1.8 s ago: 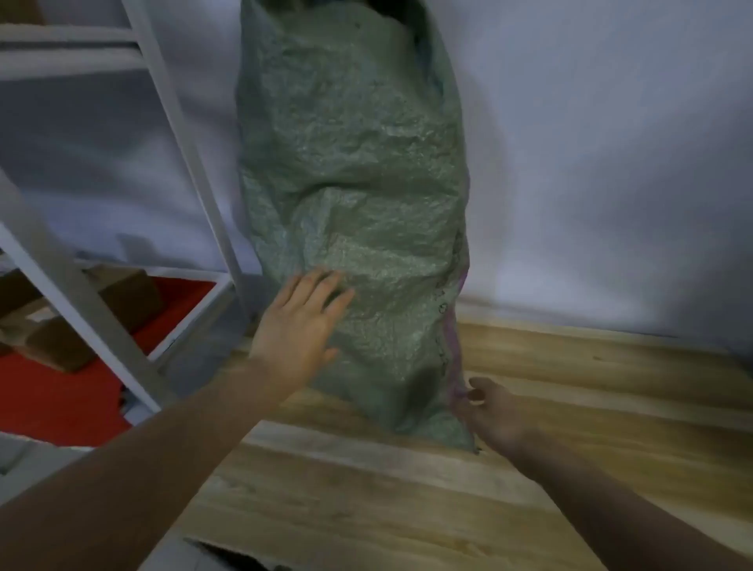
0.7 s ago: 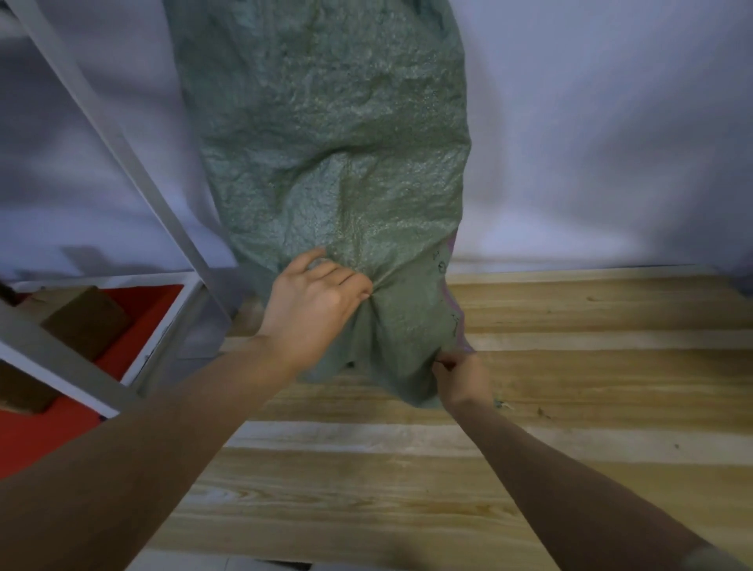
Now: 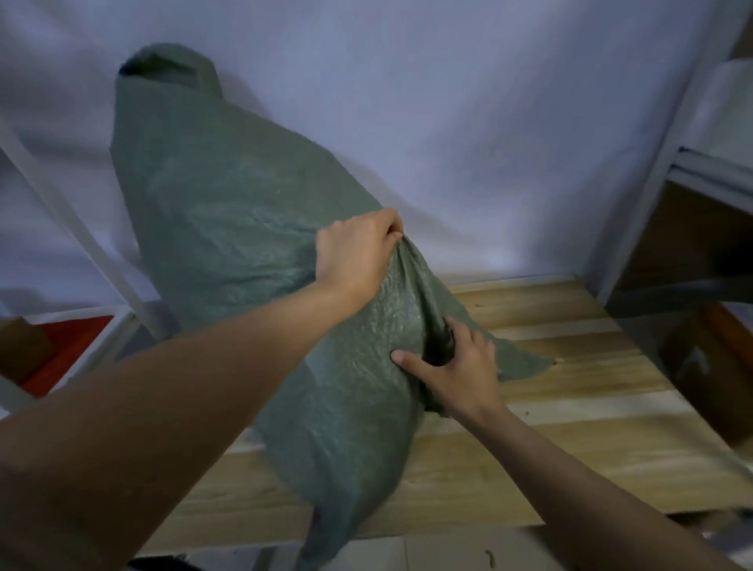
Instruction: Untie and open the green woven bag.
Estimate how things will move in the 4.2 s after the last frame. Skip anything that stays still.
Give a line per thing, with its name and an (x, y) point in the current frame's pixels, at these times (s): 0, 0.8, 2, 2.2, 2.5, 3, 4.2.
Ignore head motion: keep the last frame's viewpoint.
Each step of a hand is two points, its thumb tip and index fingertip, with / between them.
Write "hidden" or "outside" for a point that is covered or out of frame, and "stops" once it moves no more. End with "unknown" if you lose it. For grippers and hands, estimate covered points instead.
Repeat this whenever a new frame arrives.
green woven bag: (300, 277) (412, 359) (409, 390) (384, 422) (358, 469) (370, 453) (392, 271)
left hand: (397, 221)/(397, 224) (470, 282)/(447, 250) (449, 508)/(384, 431) (397, 568)/(334, 490) outside (343, 566)/(337, 566) (201, 95)/(217, 112)
right hand: (395, 354)/(445, 317) (501, 343)/(539, 312) (440, 445)/(447, 460) (366, 475)/(378, 523) (343, 539)/(334, 550) (516, 483)/(507, 411) (528, 90)/(514, 99)

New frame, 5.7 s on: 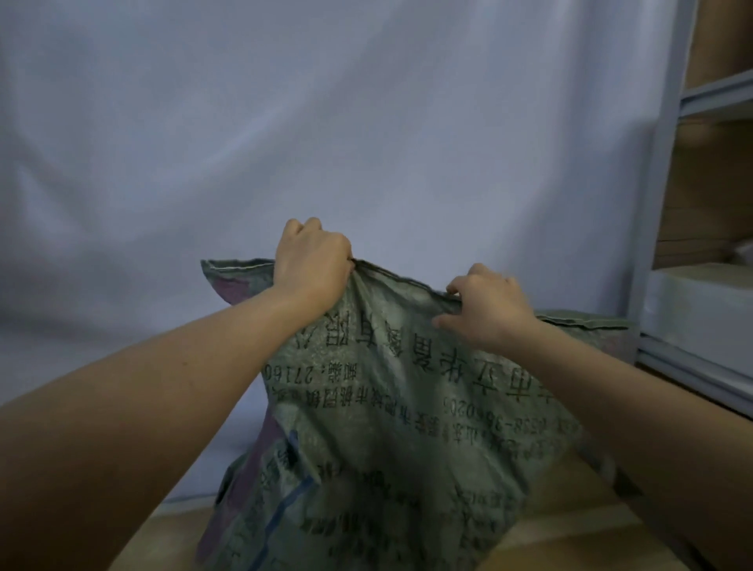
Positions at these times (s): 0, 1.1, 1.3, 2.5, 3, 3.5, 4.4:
green woven bag: (394, 418) (323, 343) (307, 354) (322, 385) (325, 365) (355, 323) (359, 351)
left hand: (349, 250)/(343, 256) (295, 236)/(267, 191) (301, 232)/(290, 218) (227, 337)/(187, 344) (251, 279)/(252, 290) (288, 198)/(299, 219) (307, 235)/(300, 254)
right hand: (431, 314)/(453, 299) (386, 217)/(385, 227) (348, 219)/(346, 227) (367, 266)/(390, 263) (417, 227)/(422, 250) (443, 167)/(439, 190) (401, 229)/(400, 213)

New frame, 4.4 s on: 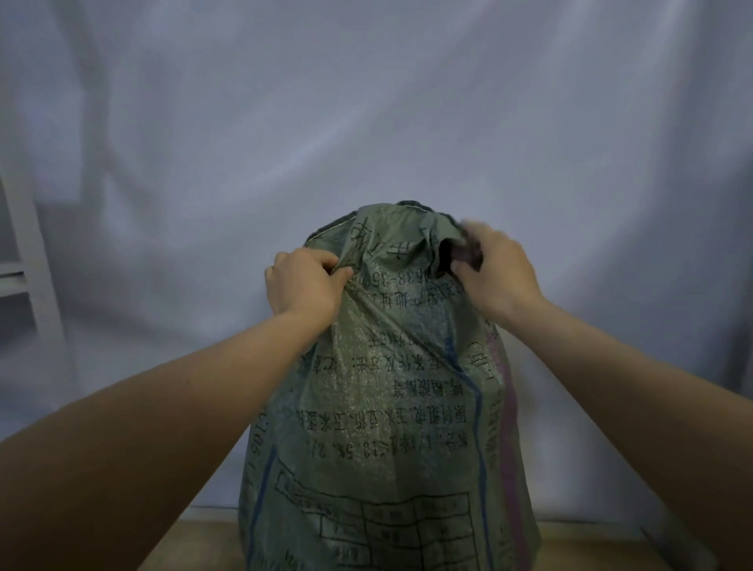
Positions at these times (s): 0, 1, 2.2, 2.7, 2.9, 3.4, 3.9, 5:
green woven bag: (394, 394) (357, 411) (376, 389) (371, 386) (356, 396) (347, 416) (352, 410) (377, 329)
left hand: (351, 259)/(341, 279) (359, 275)/(359, 273) (345, 292)/(327, 302) (364, 268)/(334, 263) (386, 286)/(366, 290) (353, 280)/(342, 286) (347, 273)/(337, 278) (362, 181)/(348, 186)
right hand: (456, 260)/(456, 241) (354, 283)/(368, 289) (404, 242)/(405, 242) (390, 252)/(391, 255) (374, 260)/(372, 278) (396, 290)/(383, 282) (441, 357)/(451, 370) (476, 247)/(467, 256)

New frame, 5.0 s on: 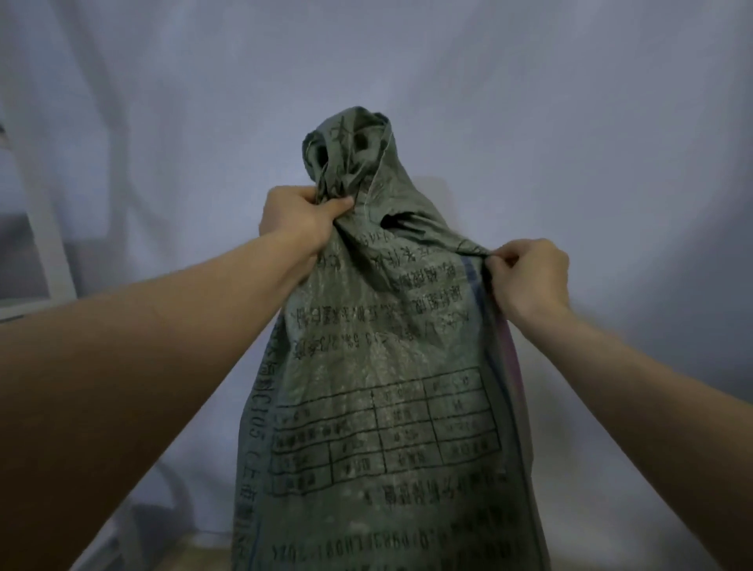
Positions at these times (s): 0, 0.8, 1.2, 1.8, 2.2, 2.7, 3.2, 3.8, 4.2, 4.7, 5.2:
green woven bag: (382, 359) (353, 390) (342, 385) (358, 341) (355, 389) (353, 404) (353, 385) (338, 333) (332, 320) (329, 381) (328, 392)
left hand: (355, 191)/(340, 198) (310, 247)/(300, 247) (306, 258)/(299, 258) (317, 203)/(309, 208) (312, 290)/(300, 294) (293, 294)/(286, 298) (305, 256)/(298, 265) (262, 205)/(258, 207) (272, 189)/(269, 192) (290, 259)/(281, 265) (282, 283)/(277, 291)
right hand: (499, 257)/(488, 268) (456, 289)/(450, 301) (449, 270)/(440, 281) (469, 206)/(461, 211) (431, 301)/(436, 305) (434, 351)/(443, 351) (443, 291)/(437, 297) (441, 249)/(434, 263) (429, 216)/(420, 230) (429, 294)/(421, 300) (424, 300)/(415, 309)

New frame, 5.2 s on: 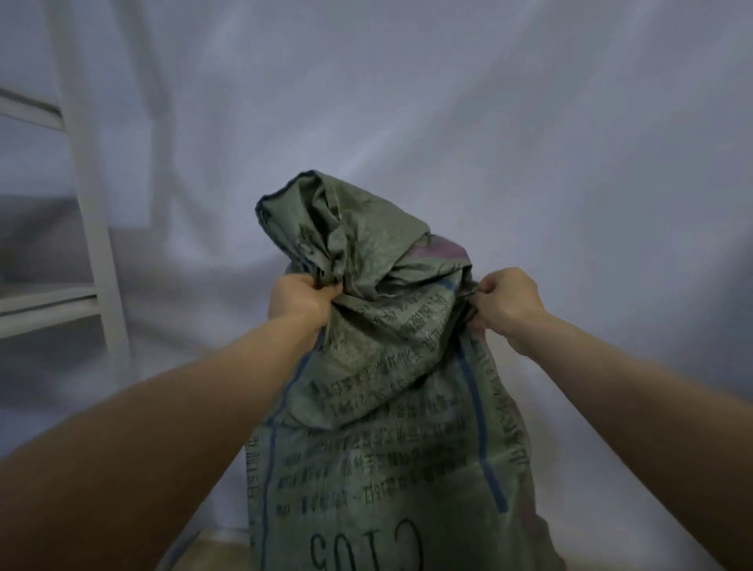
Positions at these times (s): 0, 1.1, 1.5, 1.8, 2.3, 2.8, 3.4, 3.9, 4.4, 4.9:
green woven bag: (388, 389) (381, 381) (381, 391) (386, 405) (384, 408) (373, 385) (364, 385) (380, 399) (379, 356) (372, 383)
left hand: (343, 278)/(336, 286) (353, 271)/(348, 279) (410, 301)/(380, 299) (369, 295)/(362, 298) (361, 284)/(352, 284) (334, 254)/(328, 264) (325, 258)/(322, 265) (340, 274)/(334, 280) (330, 205)/(329, 214) (337, 264)/(328, 273)
right hand: (485, 301)/(477, 310) (432, 270)/(427, 276) (402, 271)/(393, 272) (412, 305)/(413, 303) (438, 358)/(437, 367) (413, 325)/(419, 332) (416, 304)/(420, 313) (429, 324)/(431, 332) (423, 274)/(423, 284) (417, 316)/(420, 325)

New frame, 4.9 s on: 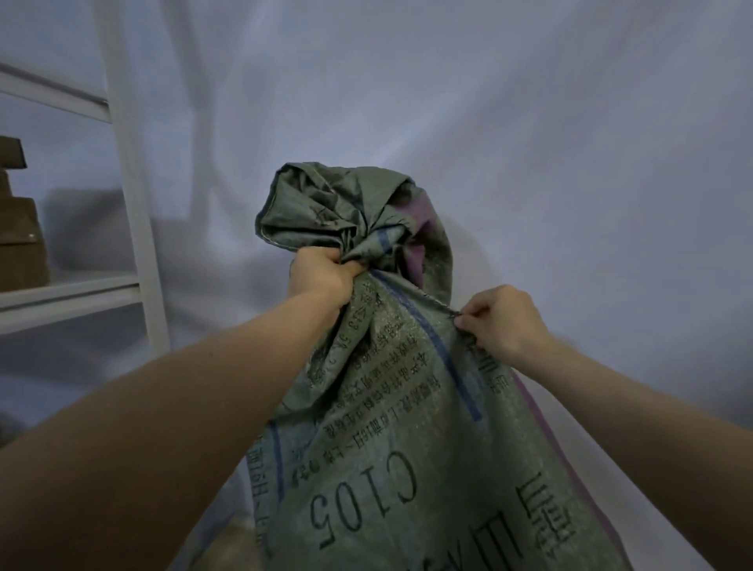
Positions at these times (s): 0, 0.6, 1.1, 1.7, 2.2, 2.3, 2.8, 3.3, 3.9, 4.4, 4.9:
green woven bag: (406, 389) (408, 402) (413, 416) (428, 472) (422, 482) (419, 486) (425, 470) (423, 428) (413, 463) (412, 450) (402, 387)
left hand: (372, 259)/(363, 268) (372, 290)/(367, 295) (441, 349)/(405, 326) (418, 345)/(407, 333) (340, 418)/(327, 363) (340, 443)/(327, 369) (336, 375)/(311, 388) (342, 325)/(328, 338) (347, 355)/(335, 352) (362, 390)/(346, 330) (329, 277)/(336, 273)
right hand: (458, 318)/(461, 328) (438, 294)/(441, 296) (426, 289)/(431, 295) (425, 319)/(419, 313) (448, 318)/(448, 327) (450, 318)/(448, 327) (459, 303)/(460, 316) (472, 278)/(472, 290) (469, 305)/(467, 320) (442, 290)/(439, 303) (442, 236)/(435, 232)

